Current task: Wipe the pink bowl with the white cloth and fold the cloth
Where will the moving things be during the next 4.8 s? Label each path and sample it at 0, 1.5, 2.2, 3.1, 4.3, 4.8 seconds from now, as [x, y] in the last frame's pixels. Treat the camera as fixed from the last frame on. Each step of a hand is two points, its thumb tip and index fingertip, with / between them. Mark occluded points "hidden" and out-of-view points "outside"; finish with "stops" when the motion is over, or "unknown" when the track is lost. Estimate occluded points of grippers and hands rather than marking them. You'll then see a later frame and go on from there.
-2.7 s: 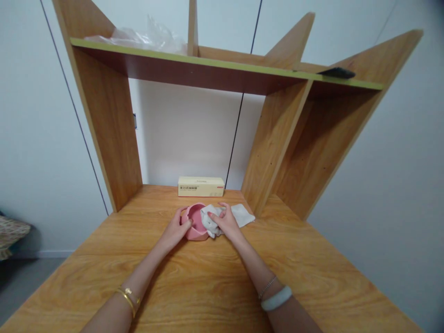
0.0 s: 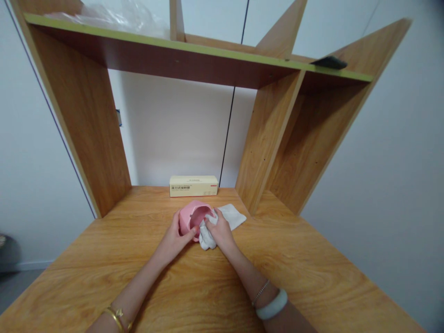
right hand: [206, 219]/[213, 208] [206, 220]/[212, 208] [207, 220]/[212, 208] [206, 220]/[212, 208] [211, 215]/[216, 202] [209, 216]/[220, 199]

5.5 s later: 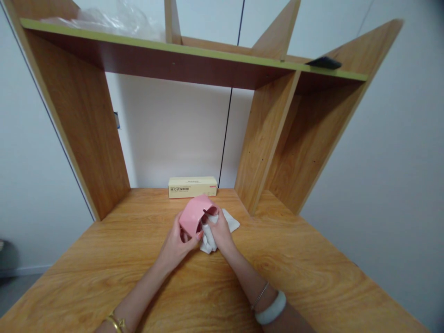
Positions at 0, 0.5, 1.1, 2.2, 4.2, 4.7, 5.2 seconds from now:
pink faceted bowl: [196, 216] [196, 221] [195, 220] [195, 224] [193, 222] [196, 215] [195, 225]
white cloth: [212, 230] [212, 232] [213, 232] [212, 234] [212, 236] [208, 241] [211, 240]

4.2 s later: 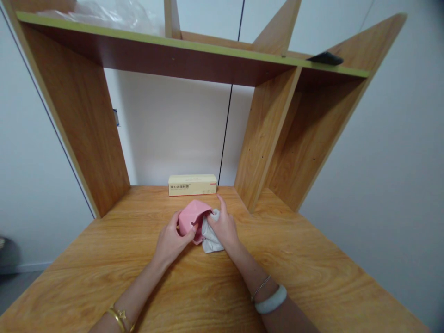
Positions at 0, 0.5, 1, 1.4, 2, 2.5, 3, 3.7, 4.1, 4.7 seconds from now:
pink faceted bowl: [194, 219] [196, 212] [195, 222] [196, 212] [195, 219] [191, 216] [195, 217] [193, 221] [184, 215] [202, 211]
left hand: [195, 228]/[188, 214] [197, 225]/[185, 204] [195, 230]/[188, 207] [199, 228]/[188, 207] [195, 227]/[186, 207] [195, 224]/[186, 211] [196, 225]/[186, 206] [189, 223]/[184, 209] [177, 214]/[179, 220] [191, 219]/[192, 209]
right hand: [209, 216]/[218, 199] [207, 215]/[210, 203] [209, 215]/[215, 199] [207, 216]/[211, 202] [210, 215]/[215, 200] [206, 216]/[215, 199] [211, 215]/[215, 200] [205, 216]/[215, 198] [217, 210]/[217, 204] [217, 202]/[214, 203]

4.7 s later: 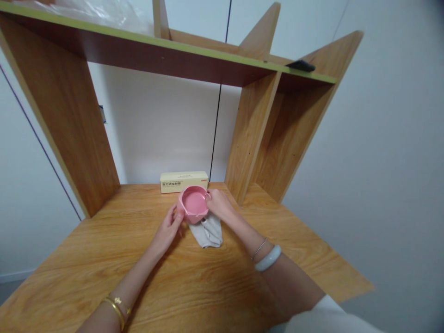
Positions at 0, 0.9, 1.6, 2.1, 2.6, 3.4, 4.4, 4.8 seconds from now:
pink faceted bowl: [194, 204] [221, 206] stops
white cloth: [207, 231] [219, 256] [222, 257] [219, 240] [239, 251] [218, 252] [235, 237] [237, 235]
left hand: [184, 212]/[185, 204] [205, 249]/[216, 237] [212, 252]/[224, 252] [195, 232]/[198, 225] [190, 244]/[202, 246] [187, 235]/[195, 234] [191, 239]/[204, 235] [186, 225]/[189, 224]
right hand: [209, 197]/[205, 198] [233, 205]/[231, 207] [223, 233]/[229, 238] [250, 231]/[252, 231] [280, 239]/[285, 241] [203, 244]/[207, 239] [244, 228]/[245, 213] [198, 221]/[197, 210]

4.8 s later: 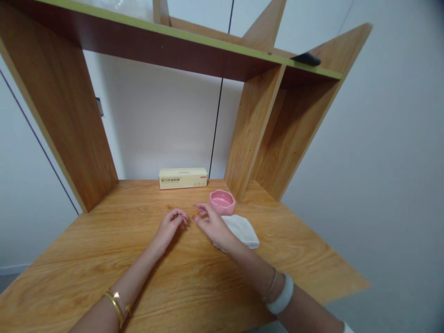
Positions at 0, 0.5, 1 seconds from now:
left hand: [184, 221]/[187, 220] [175, 222]/[174, 217] [175, 224]/[177, 213]
right hand: [196, 217]/[195, 206] [176, 216]/[173, 215] [178, 218]/[177, 217]

